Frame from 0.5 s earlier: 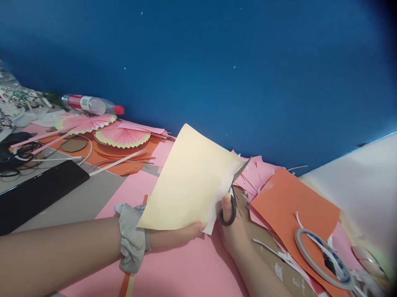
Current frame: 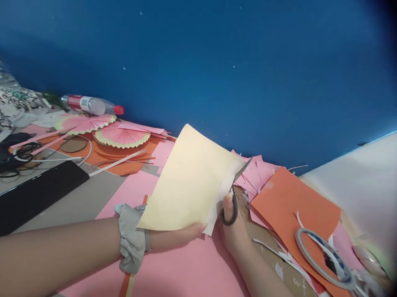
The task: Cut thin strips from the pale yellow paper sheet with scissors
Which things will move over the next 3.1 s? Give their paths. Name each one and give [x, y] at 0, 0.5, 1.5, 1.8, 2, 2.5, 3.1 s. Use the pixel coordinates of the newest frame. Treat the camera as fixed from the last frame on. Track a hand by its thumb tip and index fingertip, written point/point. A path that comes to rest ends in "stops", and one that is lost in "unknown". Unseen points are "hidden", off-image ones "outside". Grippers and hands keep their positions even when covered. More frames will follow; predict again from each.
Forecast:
right hand: [226, 189]/[206, 185] [225, 188]/[207, 183] [228, 189]/[208, 183] [228, 190]/[210, 182] [229, 190]/[211, 181] [229, 189]/[213, 178] [229, 189]/[211, 181]

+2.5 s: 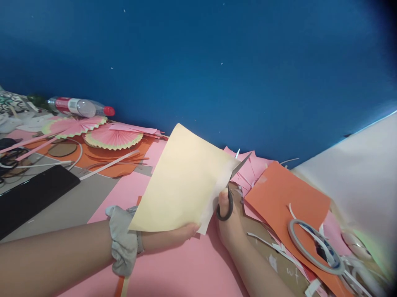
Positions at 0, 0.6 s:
left hand: [197, 226]/[201, 213] [200, 228]/[203, 235]

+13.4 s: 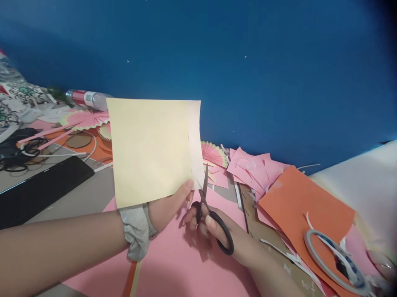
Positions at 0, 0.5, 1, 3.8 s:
pale yellow paper sheet: hidden [156, 149] [153, 152] [145, 153]

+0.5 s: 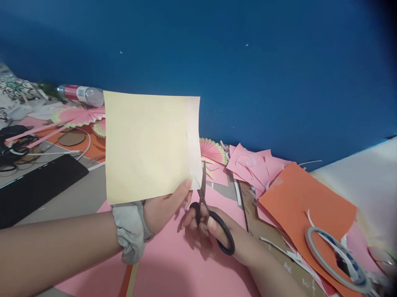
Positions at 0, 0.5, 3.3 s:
pale yellow paper sheet: [151, 146] [148, 149] [139, 150]
left hand: [188, 179]/[183, 203] [192, 179]/[183, 208] [192, 181]/[184, 212]

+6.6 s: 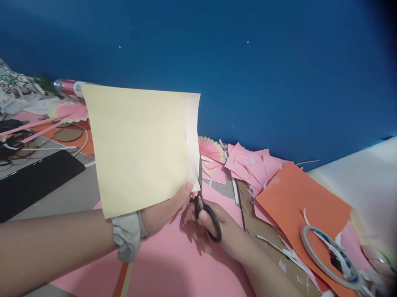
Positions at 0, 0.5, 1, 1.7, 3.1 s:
right hand: [197, 208]/[193, 224] [197, 210]/[193, 224] [197, 208]/[192, 222] [198, 206]/[191, 220] [198, 205]/[183, 215]

